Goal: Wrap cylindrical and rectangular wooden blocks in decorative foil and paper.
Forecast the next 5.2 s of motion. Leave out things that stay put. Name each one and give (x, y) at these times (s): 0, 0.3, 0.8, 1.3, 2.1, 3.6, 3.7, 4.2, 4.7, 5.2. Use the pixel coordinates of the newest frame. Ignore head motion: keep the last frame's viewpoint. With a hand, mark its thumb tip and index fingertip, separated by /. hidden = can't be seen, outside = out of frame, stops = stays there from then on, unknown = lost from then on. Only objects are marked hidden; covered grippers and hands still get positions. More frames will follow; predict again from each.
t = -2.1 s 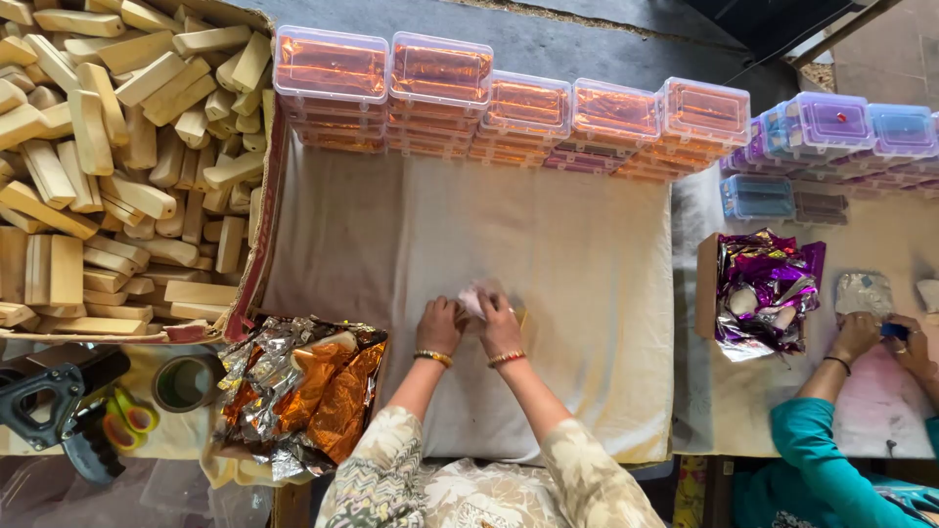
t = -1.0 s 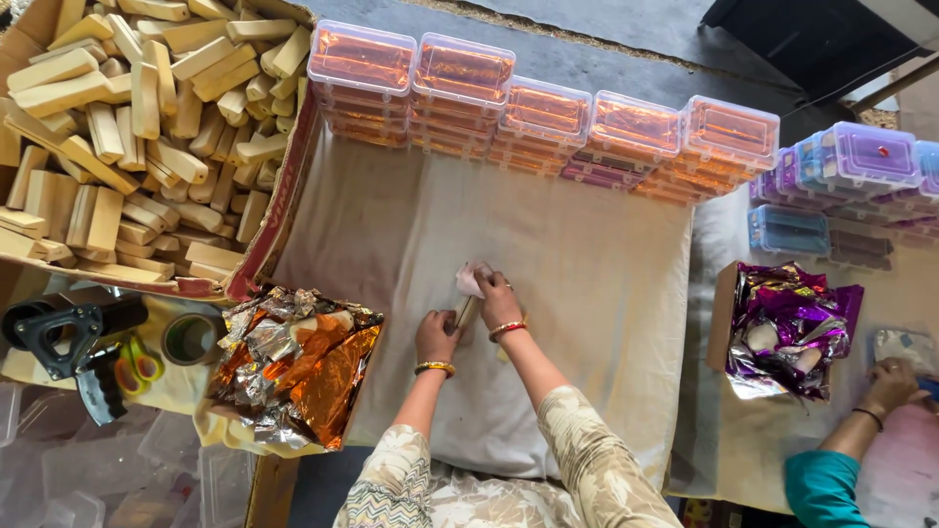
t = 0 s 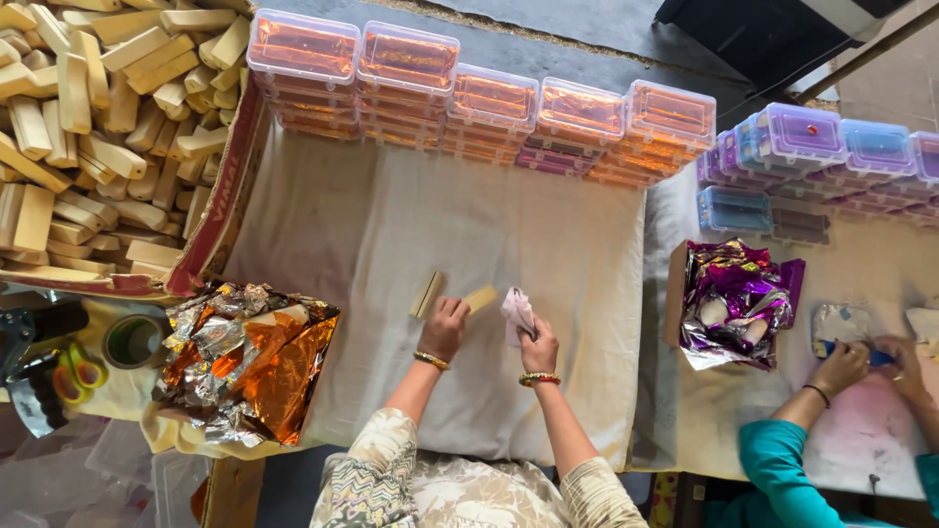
pale pink cloth: (516, 314) (508, 298) (479, 299) (489, 297) (478, 313) (488, 292) (486, 306) (475, 303) (517, 325) (486, 291)
rectangular wooden block: (474, 302) (471, 314) (462, 315) (462, 315) (471, 296) (476, 317) (471, 319) (466, 325) (478, 315) (473, 316)
left hand: (464, 314)/(468, 308) (457, 326)/(454, 307) (456, 328)/(445, 318) (457, 327)/(444, 320) (462, 325)/(461, 304) (473, 335)/(468, 313) (472, 338)/(468, 314) (462, 332)/(460, 316) (473, 310)/(479, 303) (470, 330)/(465, 319)
right hand: (521, 327)/(527, 308) (515, 317)/(516, 297) (494, 311)/(482, 296) (501, 312)/(489, 291) (483, 331)/(489, 308) (492, 306)/(491, 279) (485, 321)/(494, 292) (478, 314)/(481, 289) (519, 334)/(528, 318) (491, 304)/(489, 283)

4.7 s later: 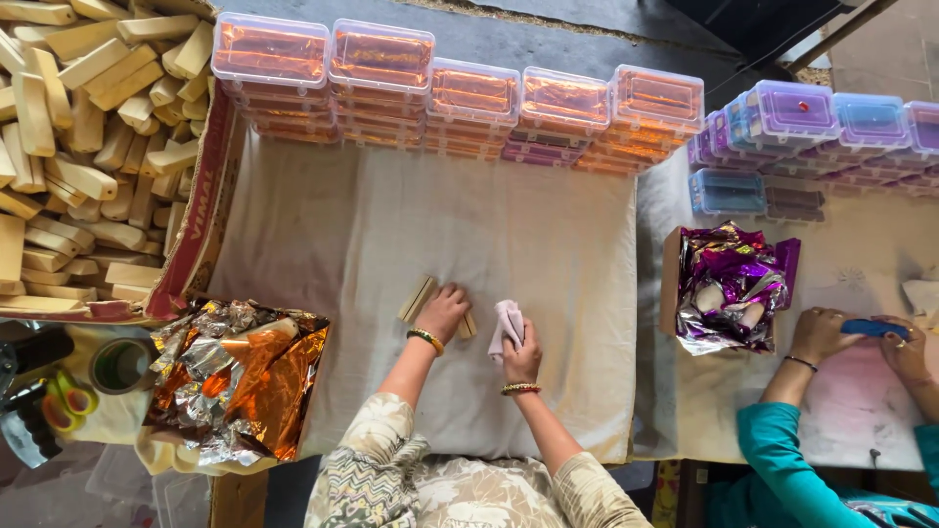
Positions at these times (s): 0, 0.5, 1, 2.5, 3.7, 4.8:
pale pink cloth: (506, 326) (473, 293) (482, 292) (514, 318) (460, 302) (473, 289)
rectangular wooden block: (464, 321) (460, 323) (463, 320) (467, 311) (447, 309) (458, 318)
left hand: (460, 313)/(467, 306) (458, 334)/(453, 323) (458, 342)/(451, 325) (458, 321)/(452, 310) (446, 344)/(451, 325) (448, 334)/(443, 321)
right hand: (508, 335)/(517, 318) (479, 306)/(475, 284) (485, 306)/(486, 282) (512, 325)/(522, 309) (466, 313)/(465, 293) (486, 300)/(473, 279)

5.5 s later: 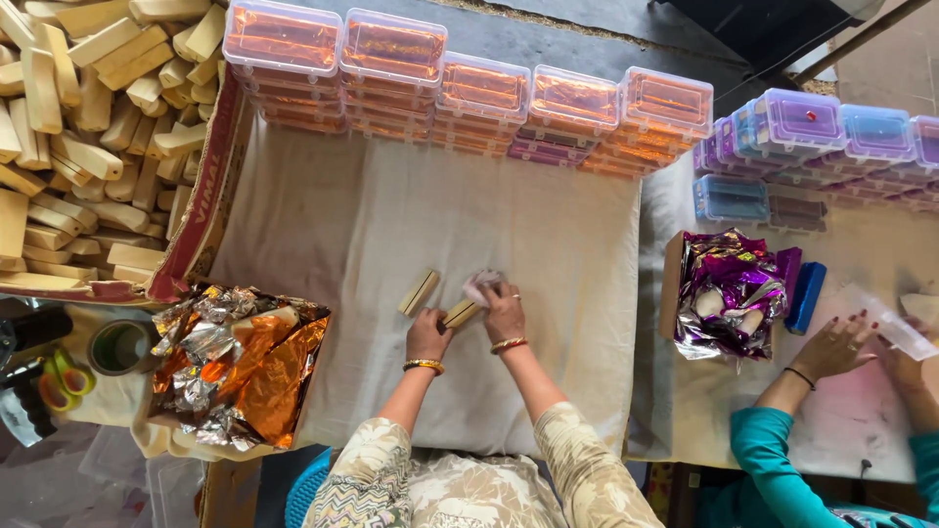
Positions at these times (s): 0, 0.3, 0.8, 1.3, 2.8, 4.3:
pale pink cloth: (480, 286) (464, 302) (505, 289) (458, 313) (464, 309) (484, 317)
left hand: (453, 328)/(445, 316) (447, 328)/(443, 315) (450, 321)/(453, 317) (442, 323)/(443, 301) (451, 320)/(454, 308) (456, 317)/(441, 291)
right hand: (490, 301)/(479, 282) (471, 319)/(458, 301) (514, 297)/(512, 276) (472, 317)/(458, 304) (477, 319)/(465, 305) (487, 331)/(493, 308)

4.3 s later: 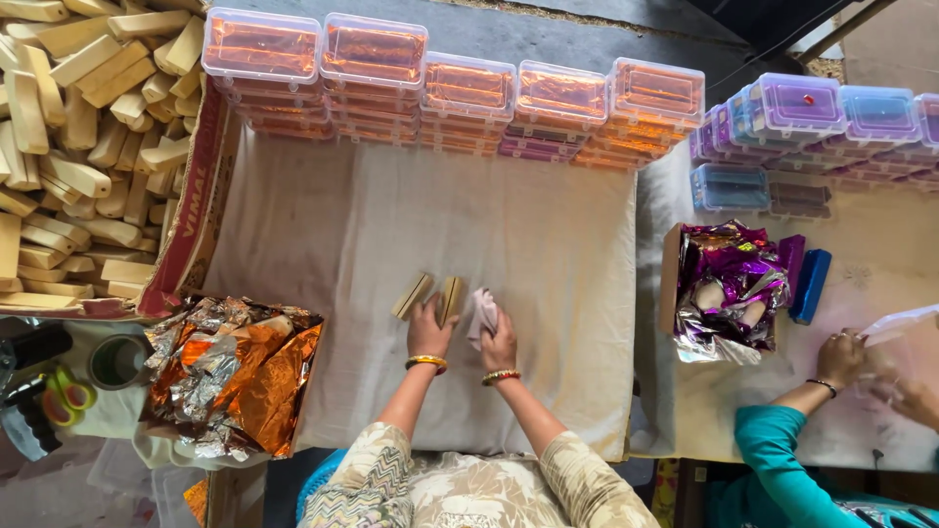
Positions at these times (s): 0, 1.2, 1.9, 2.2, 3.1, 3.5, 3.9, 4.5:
pale pink cloth: (483, 315) (484, 310) (460, 300) (459, 290) (469, 294) (469, 307) (507, 309) (499, 297)
rectangular wooden block: (449, 301) (459, 314) (442, 312) (445, 309) (464, 310) (469, 287) (462, 312) (474, 296)
left hand: (454, 317)/(437, 291) (447, 310)/(450, 300) (445, 322)/(438, 310) (446, 322)/(441, 300) (457, 307)/(455, 302) (461, 312)/(459, 288) (452, 310)/(470, 298) (482, 299)/(469, 280)
right hand: (486, 329)/(492, 306) (496, 326)/(493, 303) (473, 315)/(464, 291) (467, 301)/(466, 276) (485, 308)/(473, 279) (472, 328)/(475, 301) (513, 316)/(514, 306) (504, 311)/(509, 293)

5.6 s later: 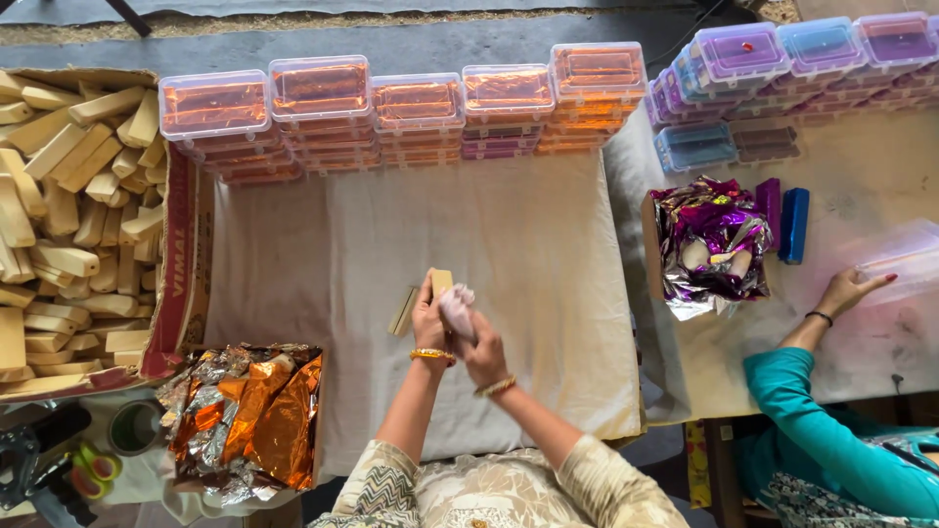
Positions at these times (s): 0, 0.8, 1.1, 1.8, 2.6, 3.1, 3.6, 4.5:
pale pink cloth: (458, 311) (456, 305) (464, 300) (449, 316) (465, 311) (482, 283) (450, 328) (490, 289)
rectangular wooden block: (442, 290) (441, 297) (441, 300) (437, 295) (432, 301) (471, 330) (450, 303) (471, 282)
left hand: (444, 291)/(434, 266) (441, 298)/(453, 283) (438, 294)/(443, 280) (437, 297)/(430, 274) (424, 297)/(422, 286) (485, 319)/(475, 288) (430, 298)/(443, 278) (417, 296)/(402, 283)
right hand: (459, 332)/(459, 308) (454, 326)/(456, 304) (461, 318)/(463, 303) (453, 337)/(451, 309) (463, 330)/(466, 299) (485, 290)/(479, 281) (457, 342)/(451, 318) (491, 299)/(495, 282)

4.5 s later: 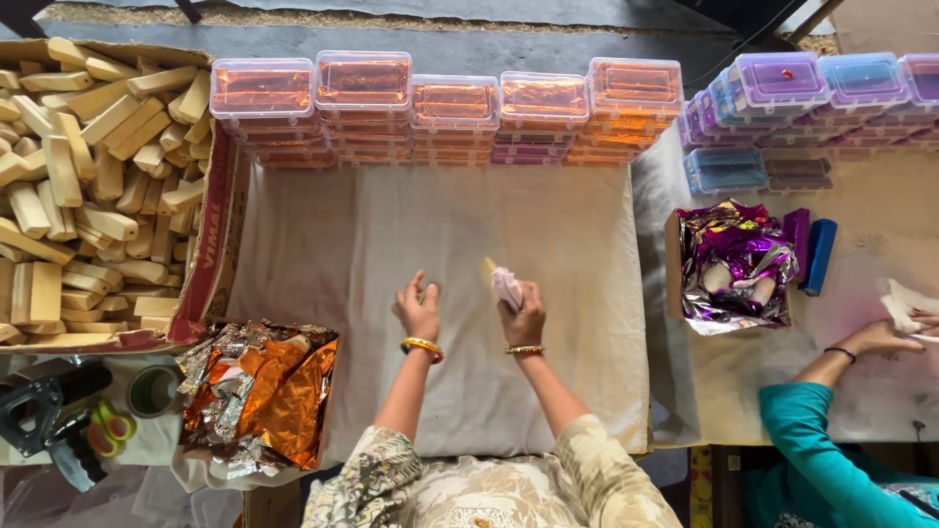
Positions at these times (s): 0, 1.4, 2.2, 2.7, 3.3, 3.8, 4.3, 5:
pale pink cloth: (506, 287) (508, 302) (463, 305) (489, 287) (470, 320) (498, 286) (479, 309) (494, 301)
rectangular wooden block: (415, 299) (454, 315) hidden hidden (451, 299) (481, 324) stops
rectangular wooden block: (491, 274) (473, 285) stops
left hand: (433, 287)/(420, 273) (461, 310)/(445, 288) (451, 296)/(456, 282) (488, 320)/(482, 293) (447, 300)/(447, 295) (484, 320)/(483, 301) (467, 306)/(468, 287) (486, 307)/(484, 286)
right hand: (506, 298)/(512, 281) (504, 308)/(509, 299) (468, 322)/(465, 298) (486, 295)/(493, 273) (468, 332)/(465, 311) (494, 298)/(491, 291) (473, 316)/(481, 285) (487, 312)/(495, 283)

